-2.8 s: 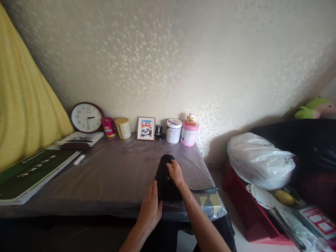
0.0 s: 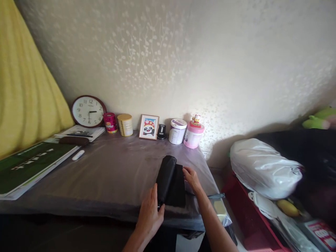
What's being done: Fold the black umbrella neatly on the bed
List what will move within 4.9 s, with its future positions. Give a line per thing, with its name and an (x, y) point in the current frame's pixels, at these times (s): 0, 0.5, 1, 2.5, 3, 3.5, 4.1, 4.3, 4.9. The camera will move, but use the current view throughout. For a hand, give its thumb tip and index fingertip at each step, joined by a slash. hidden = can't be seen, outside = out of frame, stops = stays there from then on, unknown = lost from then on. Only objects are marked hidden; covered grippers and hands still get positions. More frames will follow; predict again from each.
black folding umbrella: (167, 181) (167, 180) (167, 181) (163, 181) (170, 180) (175, 180) (178, 180) (181, 180) (185, 184)
right hand: (184, 169)/(182, 168) (172, 171)/(172, 167) (176, 169)/(173, 167) (165, 166)/(171, 162) (175, 165)/(177, 163) (182, 168)/(179, 166) (187, 172)/(185, 167) (188, 172)/(192, 166) (188, 173)/(190, 169)

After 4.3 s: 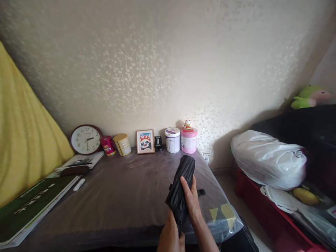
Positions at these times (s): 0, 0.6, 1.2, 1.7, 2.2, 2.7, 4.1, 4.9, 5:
black folding umbrella: (181, 188) (183, 192) (185, 193) (185, 196) (185, 196) (183, 196) (174, 195) stops
left hand: (181, 234)/(171, 205) (186, 232)/(174, 203) (185, 234)/(175, 205) (183, 237)/(172, 201) (182, 238)/(174, 201) (181, 240)/(172, 202) (168, 219)/(173, 196) (167, 219)/(171, 198) (168, 220)/(167, 197)
right hand: (183, 178)/(189, 171) (183, 180)/(187, 175) (186, 180)/(187, 177) (186, 181)/(187, 179) (185, 181)/(186, 181) (183, 181)/(185, 181) (182, 189)/(178, 190) (171, 190)/(169, 191) (172, 185)/(170, 185)

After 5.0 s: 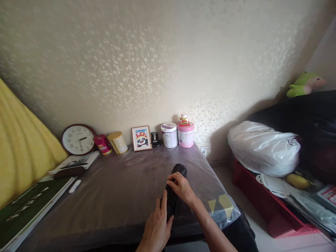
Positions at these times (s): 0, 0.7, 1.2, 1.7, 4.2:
black folding umbrella: (173, 190) (170, 193) (172, 191) (165, 188) (180, 179)
left hand: (167, 214)/(166, 192) (162, 224)/(159, 196) (160, 223)/(163, 196) (147, 212)/(146, 191) (177, 203)/(174, 198)
right hand: (170, 181)/(168, 180) (171, 187)/(163, 180) (192, 179)/(189, 178) (193, 183)/(190, 181) (198, 181)/(200, 187)

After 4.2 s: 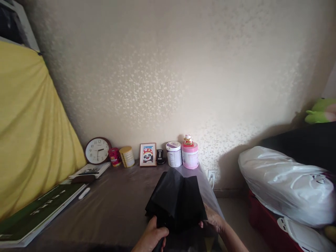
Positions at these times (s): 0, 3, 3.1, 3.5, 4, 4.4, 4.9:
black folding umbrella: (174, 202) (181, 206) (181, 206) (182, 208) stops
right hand: (193, 209)/(195, 217) (171, 186)/(172, 189) (171, 187)/(173, 190) (177, 180)/(176, 182) (177, 185)/(174, 188) (197, 178)/(197, 177) (202, 207)/(206, 206)

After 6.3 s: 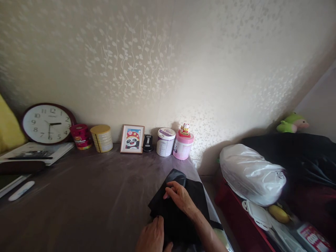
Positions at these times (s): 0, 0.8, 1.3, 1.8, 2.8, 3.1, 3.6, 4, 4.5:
left hand: (162, 238)/(163, 218) (162, 231)/(172, 213) (161, 228)/(172, 207) (159, 238)/(169, 207) (163, 240)/(168, 207) (164, 243)/(166, 207) (165, 243)/(164, 214) (170, 232)/(172, 210) (159, 233)/(170, 205)
right hand: (167, 188)/(165, 186) (167, 196)/(161, 196) (171, 173)/(167, 177) (178, 176)/(174, 173) unknown

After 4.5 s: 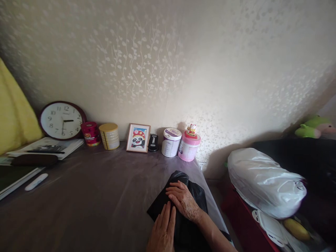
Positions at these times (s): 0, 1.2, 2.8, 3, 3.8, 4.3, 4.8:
left hand: (162, 237)/(174, 208) (162, 242)/(176, 208) (167, 242)/(173, 209) (166, 243)/(172, 211) (173, 234)/(178, 211) (165, 241)/(174, 209) (161, 239)/(173, 208)
right hand: (171, 195)/(165, 195) (182, 172)/(179, 171) (183, 174)/(180, 176) (177, 175)/(176, 174) (168, 185)/(165, 190) (172, 186)/(166, 186) (177, 174)/(173, 171)

